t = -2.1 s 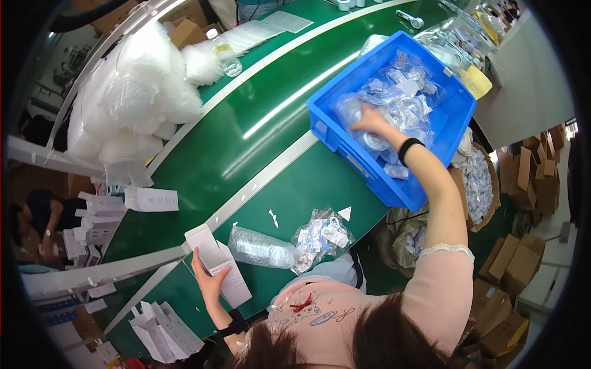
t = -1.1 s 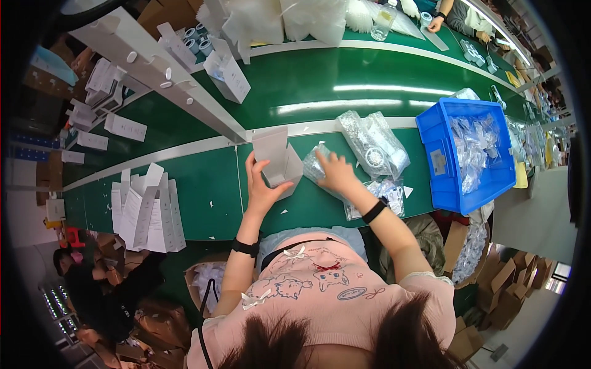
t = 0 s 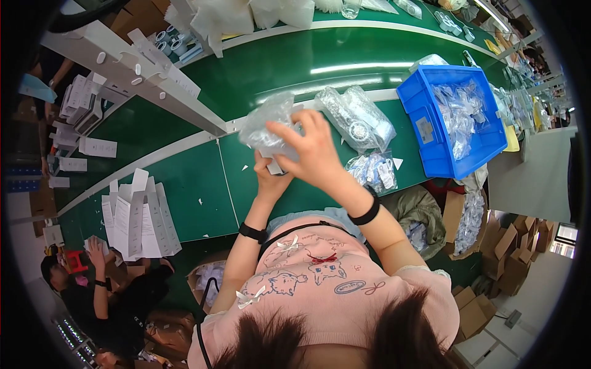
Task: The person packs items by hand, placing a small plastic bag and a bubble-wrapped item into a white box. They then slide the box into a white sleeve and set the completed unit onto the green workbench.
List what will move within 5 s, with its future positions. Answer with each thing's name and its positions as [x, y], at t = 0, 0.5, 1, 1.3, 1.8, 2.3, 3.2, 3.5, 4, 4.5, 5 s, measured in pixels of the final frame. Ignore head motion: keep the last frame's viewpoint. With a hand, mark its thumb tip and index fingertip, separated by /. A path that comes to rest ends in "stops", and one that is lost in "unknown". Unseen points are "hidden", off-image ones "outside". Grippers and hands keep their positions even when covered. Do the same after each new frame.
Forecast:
white carton box: [275, 161] [264, 158] [257, 159] [249, 160] [228, 166] [249, 159] [263, 24] [249, 45] stops
white carton box: hidden hidden hidden hidden hidden hidden [254, 194] [249, 183] [290, 139] [252, 159] [266, 157]
bubble-wrapped handheld fan: [270, 129] [274, 164] hidden hidden hidden hidden hidden hidden hidden hidden hidden
bubble-wrapped handheld fan: [344, 120] [344, 120] [344, 120] [344, 120] [344, 120] [344, 120] [344, 120] [338, 112] [342, 105] [265, 134] [288, 147]
small plastic accessory bag: hidden [358, 179] [289, 153] [277, 157] [272, 161] [270, 164] hidden hidden hidden hidden hidden
left hand: [298, 168]/[276, 151] [279, 176]/[253, 160] [261, 158]/[254, 158] [261, 155]/[254, 156] [265, 156]/[257, 156] [143, 224]/[115, 206] [258, 189]/[241, 165] [253, 182]/[229, 154] [298, 156]/[275, 134] [268, 163]/[239, 160] [292, 184]/[264, 175]
right hand: [282, 154]/[281, 126] [350, 182]/[349, 168] [299, 155]/[304, 146] [291, 165]/[282, 159] [288, 179]/[283, 171] [291, 183]/[279, 157] [280, 62]/[295, 36] [333, 109]/[342, 92] [351, 101]/[369, 75] [281, 153]/[286, 126] [290, 160]/[299, 134]

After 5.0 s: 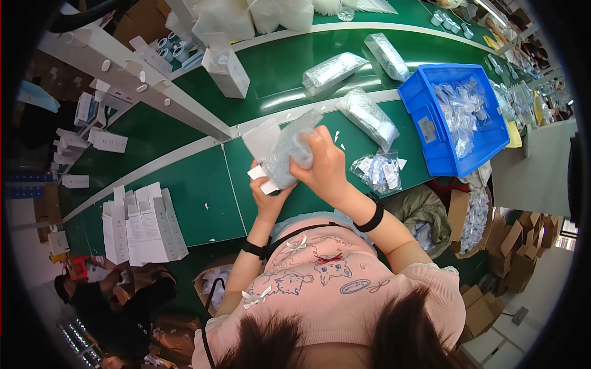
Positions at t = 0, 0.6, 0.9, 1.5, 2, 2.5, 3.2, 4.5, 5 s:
white carton box: [270, 161] [272, 160] [264, 160] [245, 169] [237, 174] [281, 55] [208, 46] stops
white carton box: hidden hidden hidden hidden hidden hidden hidden [288, 167] [280, 148]
bubble-wrapped handheld fan: [291, 149] [273, 165] [265, 167] hidden hidden hidden hidden hidden hidden
bubble-wrapped handheld fan: [333, 73] [333, 73] [333, 73] [333, 73] [333, 73] [247, 62] [307, 130] [335, 141] [323, 147]
bubble-wrapped handheld fan: [387, 57] [387, 57] [387, 57] [387, 57] [387, 57] [387, 57] [309, 69] [371, 138] [371, 138]
small plastic accessory bag: hidden [371, 169] [347, 154] [265, 172] [256, 179] hidden hidden hidden hidden
left hand: [296, 188]/[268, 179] [285, 185]/[256, 176] [275, 188]/[247, 177] [249, 174]/[244, 173] [245, 177]/[242, 175] [256, 99]/[241, 87] [319, 163]/[303, 146] [293, 189]/[258, 146] [289, 165]/[261, 138]
right hand: [294, 164]/[301, 138] [370, 167]/[386, 153] [341, 166]/[345, 152] [280, 169]/[268, 158] [280, 194]/[265, 181] [303, 112]/[309, 78] [300, 69]/[303, 41] [315, 162]/[303, 136] [339, 141]/[327, 133]

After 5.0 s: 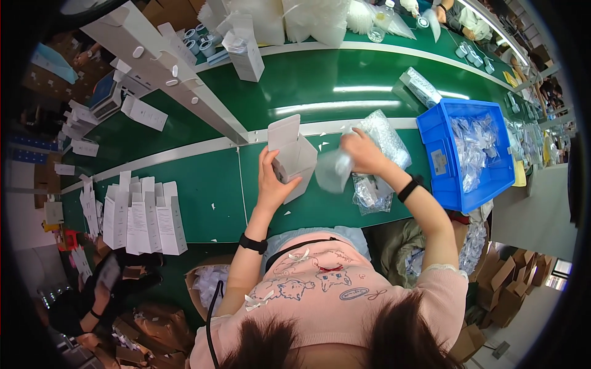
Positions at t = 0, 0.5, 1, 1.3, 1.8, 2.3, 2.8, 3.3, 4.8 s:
white carton box: [295, 161] [280, 176] [291, 174] [288, 179] [291, 175] [290, 175] [289, 185] [307, 133] [216, 81]
white carton box: hidden hidden hidden hidden hidden hidden [167, 216] [252, 188] [279, 140]
bubble-wrapped handheld fan: [336, 166] [295, 136] [306, 179] [298, 183] hidden hidden hidden hidden hidden
bubble-wrapped handheld fan: [420, 87] [420, 87] [420, 87] [420, 87] [420, 87] [420, 87] [420, 87] [420, 87] [360, 128]
small plastic accessory bag: hidden hidden [367, 192] [355, 169] [291, 184] [290, 178] [289, 182] hidden hidden
left hand: [301, 179]/[277, 150] [302, 181]/[272, 171] [307, 195]/[277, 180] [298, 188]/[284, 175] [280, 179]/[274, 178] [278, 183]/[271, 180] [181, 225]/[162, 214] [253, 226]/[242, 201] [297, 165]/[271, 154]
right hand: [353, 162]/[342, 152] [296, 156]/[323, 121] [368, 191]/[371, 175] [353, 180]/[362, 166] [312, 190]/[299, 182] [303, 202]/[296, 194] [298, 198]/[301, 169] [302, 150]/[308, 112] [354, 121]/[381, 105]

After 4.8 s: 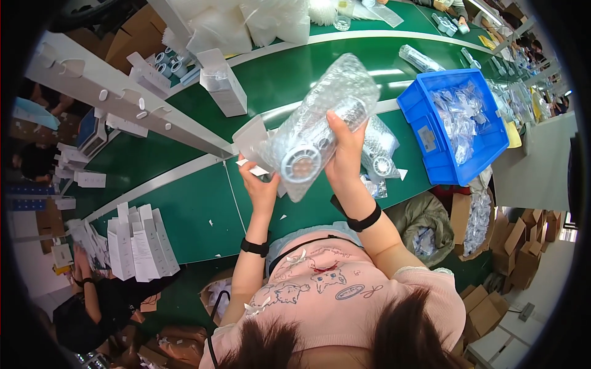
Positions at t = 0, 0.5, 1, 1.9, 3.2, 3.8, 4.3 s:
white carton box: [258, 149] [266, 167] [269, 177] [272, 172] [141, 110] stops
white carton box: hidden hidden hidden hidden [145, 238] [142, 234] [125, 271]
stack of white cartons: [140, 244] [140, 244] [140, 244] [140, 244] [153, 242] [148, 237] [159, 233]
bubble-wrapped handheld fan: [323, 125] [278, 170] [276, 185] hidden hidden hidden hidden
small plastic accessory bag: [374, 187] [374, 187] [347, 180] [271, 175] hidden hidden hidden
left hand: [281, 170]/[254, 164] [286, 182]/[257, 179] [277, 188]/[260, 182] [265, 170]/[259, 172] [134, 240]/[138, 233] [127, 239]/[123, 231] [154, 303]/[116, 273]
right hand: [323, 116]/[351, 94] [292, 179]/[294, 157] [351, 187]/[345, 176] [290, 186]/[283, 159] [210, 230]/[199, 213] [162, 233]/[173, 209] [192, 272]/[190, 223]

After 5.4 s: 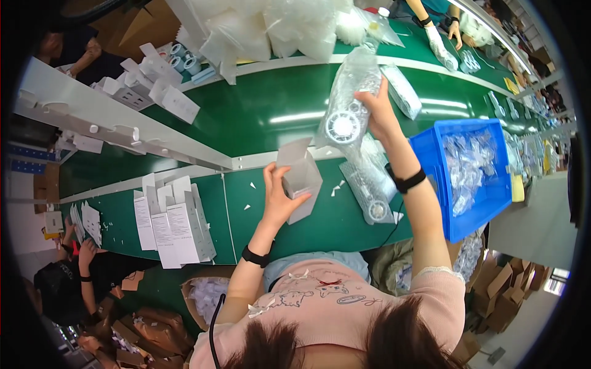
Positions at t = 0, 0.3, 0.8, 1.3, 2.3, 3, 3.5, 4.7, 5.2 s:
white carton box: [300, 181] [299, 194] [281, 205] [287, 213] [284, 205] stops
bubble-wrapped handheld fan: [379, 171] [379, 171] [380, 174] [399, 174] hidden hidden hidden [398, 170] [398, 170]
bubble-wrapped handheld fan: [368, 194] [368, 194] [367, 185] [389, 186] [398, 185] stops
bubble-wrapped handheld fan: [351, 97] [330, 157] [289, 208] [295, 216] hidden hidden hidden hidden hidden
bubble-wrapped handheld fan: [402, 91] [402, 91] [402, 91] [402, 91] [402, 91] [402, 91] [402, 91] [274, 97] [369, 160]
bubble-wrapped handheld fan: hidden [468, 113] [468, 113] [468, 113] [468, 113] [468, 113] [468, 113] [392, 110] [377, 134]
large bunch of small plastic bags: [466, 171] [466, 171] [466, 171] [466, 171] [458, 167] [465, 165] [466, 153] [344, 171] [344, 171]
left hand: [309, 197]/[288, 167] [312, 199]/[287, 184] [295, 219]/[266, 210] [304, 224]/[276, 217] [475, 157]/[474, 139] [474, 166]/[469, 162] [458, 156]/[451, 137] [297, 109]/[279, 95] [378, 182]/[369, 164]
right hand: [354, 95]/[366, 73] [329, 159]/[361, 140] [356, 186]/[372, 158] [388, 180]/[399, 157] [458, 180]/[456, 196] [467, 167]/[461, 166] [449, 160]/[448, 150] [406, 114]/[399, 97] [400, 150]/[405, 119]

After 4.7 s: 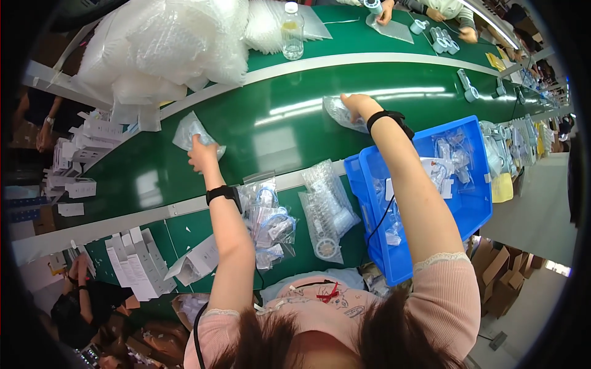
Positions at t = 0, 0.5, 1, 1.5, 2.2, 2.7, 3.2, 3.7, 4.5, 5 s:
bubble-wrapped handheld fan: [197, 136] [291, 198] hidden hidden hidden hidden [302, 218] stops
bubble-wrapped handheld fan: [345, 113] [304, 162] hidden hidden hidden hidden hidden hidden hidden hidden
small bunch of small plastic bags: [454, 155] [454, 155] [454, 155] [453, 159] [466, 146] [539, 177] [258, 206] [285, 202] stops
few small plastic bags: [392, 226] [392, 226] [392, 226] [392, 226] [392, 226] [392, 226] [392, 226] [392, 226] [393, 213] [370, 179]
left hand: [219, 144]/[200, 133] [304, 221]/[292, 201] [346, 191]/[343, 170] [453, 155]/[449, 140] [467, 151]/[465, 139] [529, 181]/[549, 161] [260, 207]/[248, 193] [297, 214]/[286, 193] [287, 230]/[280, 213] [292, 239]/[287, 223]
right hand: [354, 120]/[346, 99] [326, 184]/[328, 144] [420, 174]/[430, 161] [449, 169]/[447, 170] [472, 149]/[465, 145] [543, 188]/[538, 159] [263, 209]/[268, 196] [395, 232]/[383, 211] [394, 221]/[390, 209] [370, 183]/[361, 161]

